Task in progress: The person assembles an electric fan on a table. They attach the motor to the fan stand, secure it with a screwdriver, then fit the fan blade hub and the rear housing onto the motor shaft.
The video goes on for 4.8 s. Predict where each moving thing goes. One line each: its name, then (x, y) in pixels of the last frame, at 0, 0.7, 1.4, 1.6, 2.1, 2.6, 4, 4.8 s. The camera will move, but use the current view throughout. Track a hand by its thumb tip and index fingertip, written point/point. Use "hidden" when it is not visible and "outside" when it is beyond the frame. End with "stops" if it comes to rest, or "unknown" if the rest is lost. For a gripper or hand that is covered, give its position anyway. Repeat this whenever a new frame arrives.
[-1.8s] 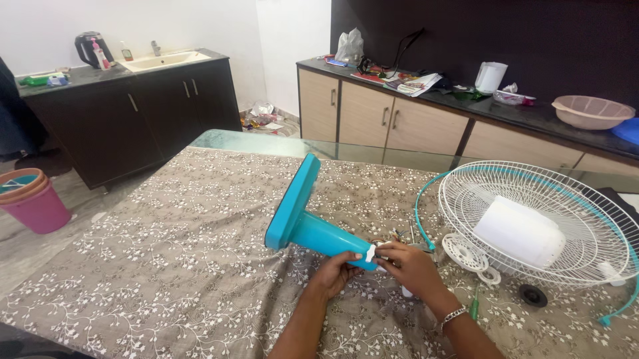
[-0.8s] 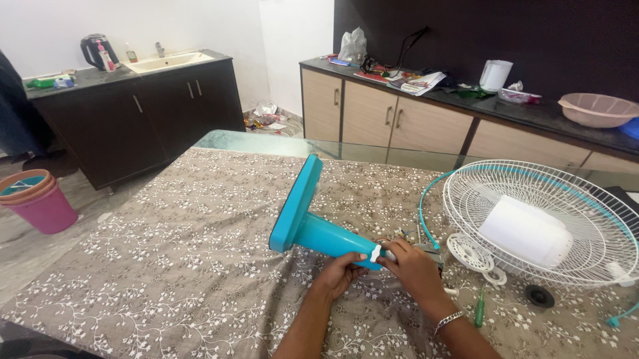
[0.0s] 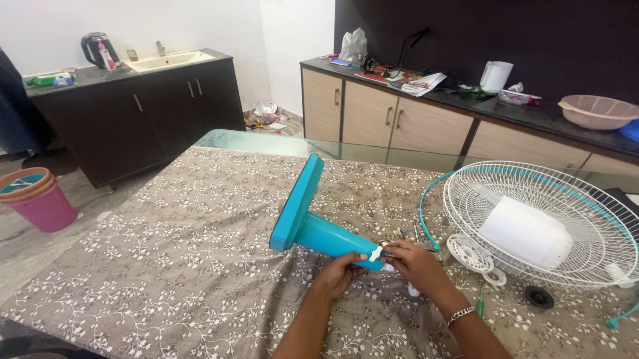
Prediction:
right hand: (384, 260)/(383, 249) (381, 262)/(380, 248) (381, 259)/(384, 248) (382, 258)/(381, 249) (382, 258)/(380, 247) (386, 258)/(380, 246) (381, 257)/(381, 249) (385, 256)/(381, 234)

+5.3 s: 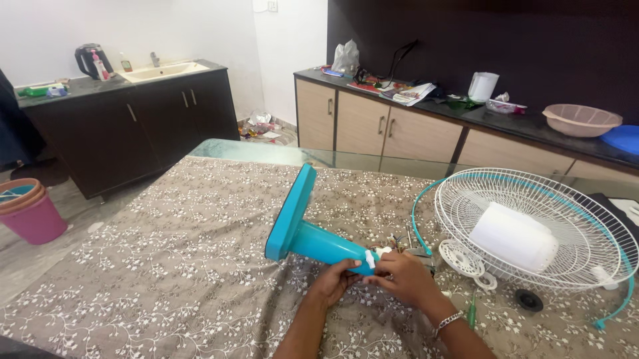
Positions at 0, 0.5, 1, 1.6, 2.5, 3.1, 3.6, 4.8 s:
left hand: (356, 262)/(358, 257) (358, 262)/(358, 253) (362, 267)/(360, 256) (361, 274)/(361, 258) stops
right hand: (369, 282)/(379, 277) (368, 265)/(367, 254) (368, 271)/(378, 256) (379, 267)/(371, 257) (378, 272)/(365, 249) (380, 275)/(367, 258) (377, 273)/(385, 261) (372, 274)/(377, 253)

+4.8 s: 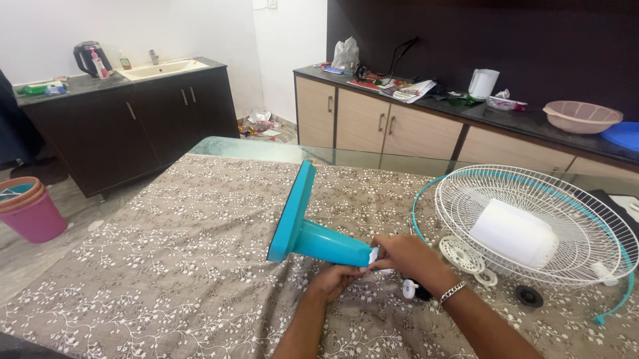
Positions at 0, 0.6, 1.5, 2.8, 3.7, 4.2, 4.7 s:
turquoise fan stand: (309, 239) (307, 239) (304, 237) (292, 234) (295, 234) (293, 236) (289, 235)
metal fan motor: (419, 289) (419, 271) (421, 265) (409, 267) (400, 275) stops
green-handled screwdriver: hidden (472, 313) (472, 313) (472, 313) (476, 315) (450, 282) (384, 228)
left hand: (361, 269)/(359, 251) (361, 268)/(360, 253) (353, 253)/(351, 244) (340, 237)/(341, 231) (348, 245)/(345, 236) (345, 242)/(340, 239) (342, 244)/(335, 241)
right hand: (372, 270)/(377, 248) (410, 224)/(418, 224) (418, 224)/(416, 229) (418, 294)/(407, 283) (462, 308)/(470, 299) (452, 272)/(438, 268) (379, 237)/(375, 234)

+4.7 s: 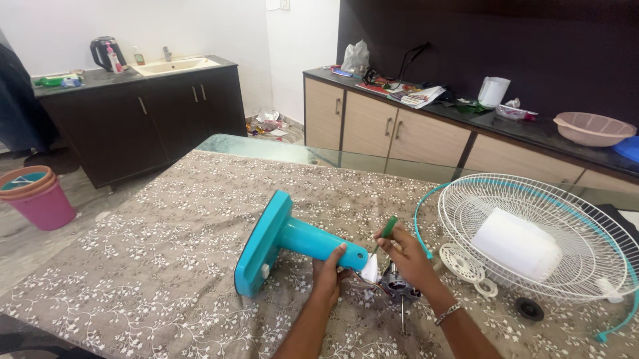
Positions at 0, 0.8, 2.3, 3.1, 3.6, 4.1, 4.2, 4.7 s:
green-handled screwdriver: (385, 232) (374, 242) (374, 243) (366, 238) (367, 243) stops
right hand: (380, 241)/(376, 238) (372, 250)/(368, 243) (378, 248)/(375, 223) (370, 242)/(363, 226) (369, 245)/(364, 233) (369, 249)/(369, 235) (375, 249)/(369, 236) (375, 247)/(370, 231)

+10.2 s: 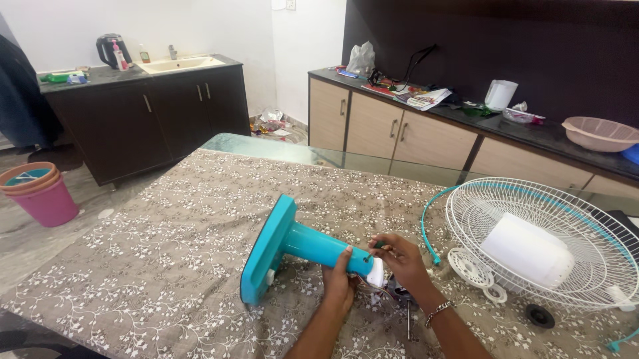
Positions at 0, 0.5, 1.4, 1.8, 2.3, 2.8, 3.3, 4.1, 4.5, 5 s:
right hand: (376, 253)/(374, 239) (378, 251)/(369, 231) (375, 252)/(370, 232) (379, 248)/(379, 227) (382, 249)/(376, 229) (380, 248)/(382, 227) (380, 250)/(372, 232) (374, 255)/(370, 238) (380, 251)/(374, 236) (381, 249)/(381, 238)

